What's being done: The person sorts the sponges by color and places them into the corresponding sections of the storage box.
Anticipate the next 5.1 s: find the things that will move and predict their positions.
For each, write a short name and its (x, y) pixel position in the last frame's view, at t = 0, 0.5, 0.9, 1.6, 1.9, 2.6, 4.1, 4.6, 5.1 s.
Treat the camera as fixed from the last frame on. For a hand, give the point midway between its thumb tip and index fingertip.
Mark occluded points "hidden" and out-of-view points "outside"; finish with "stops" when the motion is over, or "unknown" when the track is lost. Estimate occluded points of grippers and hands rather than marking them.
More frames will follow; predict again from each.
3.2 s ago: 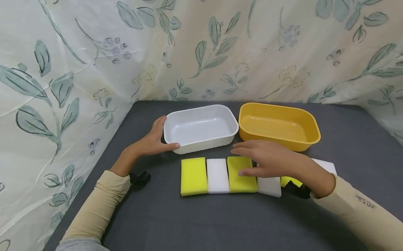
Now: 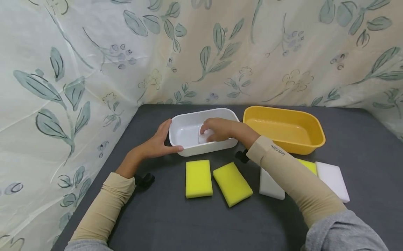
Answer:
white sponge: (206, 137) (201, 137) (196, 138) (190, 137) stops
white sponge: (270, 184) (270, 184) (270, 184) (270, 184) (270, 184) (274, 185) (233, 140) (224, 132) (218, 135)
right hand: (205, 140) (201, 142) (199, 143) (202, 143) (229, 154) (277, 199) (237, 146) (225, 136) (223, 140)

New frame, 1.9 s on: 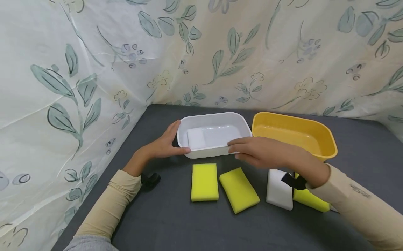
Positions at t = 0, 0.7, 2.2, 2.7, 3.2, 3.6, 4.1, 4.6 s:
white sponge: (279, 189) (280, 191) (240, 143) (232, 134) (225, 137) (215, 140) (211, 139) (211, 138)
right hand: (235, 157) (282, 207) (244, 149) (232, 139) (229, 143) (220, 146) (216, 143) (233, 146)

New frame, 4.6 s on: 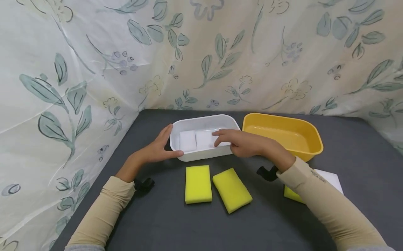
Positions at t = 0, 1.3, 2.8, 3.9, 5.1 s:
white sponge: (330, 181) hidden (232, 126) (219, 138) (224, 140)

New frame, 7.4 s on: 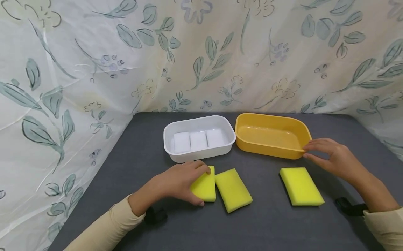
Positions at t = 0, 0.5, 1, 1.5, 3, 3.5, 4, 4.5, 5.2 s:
yellow sponge: (204, 185) (225, 160) (245, 140) (254, 140) (249, 131) (247, 135) stops
yellow sponge: (234, 190) (234, 190) (234, 190) (234, 190) (234, 190) (234, 190) (239, 198) (264, 176) (273, 146)
left hand: (208, 189) (228, 163) (248, 143) (256, 139) (250, 138) (244, 197) (243, 200) (267, 174) (278, 146)

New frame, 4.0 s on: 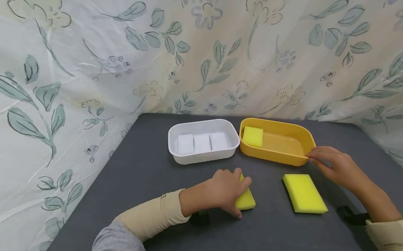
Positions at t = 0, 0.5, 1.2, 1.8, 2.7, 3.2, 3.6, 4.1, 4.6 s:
yellow sponge: (244, 195) (270, 174) (279, 146) (286, 149) (283, 144) (278, 146) (276, 140) stops
left hand: (246, 203) (271, 176) (282, 150) (288, 150) (281, 149) (282, 156) (281, 153) (306, 194) (306, 209)

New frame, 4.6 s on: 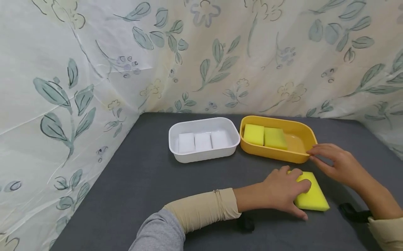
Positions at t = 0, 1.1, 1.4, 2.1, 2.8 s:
yellow sponge: (310, 193) (296, 145) (298, 140) (302, 141) (301, 140)
left hand: (308, 207) (298, 150) (301, 142) (305, 144) (300, 144)

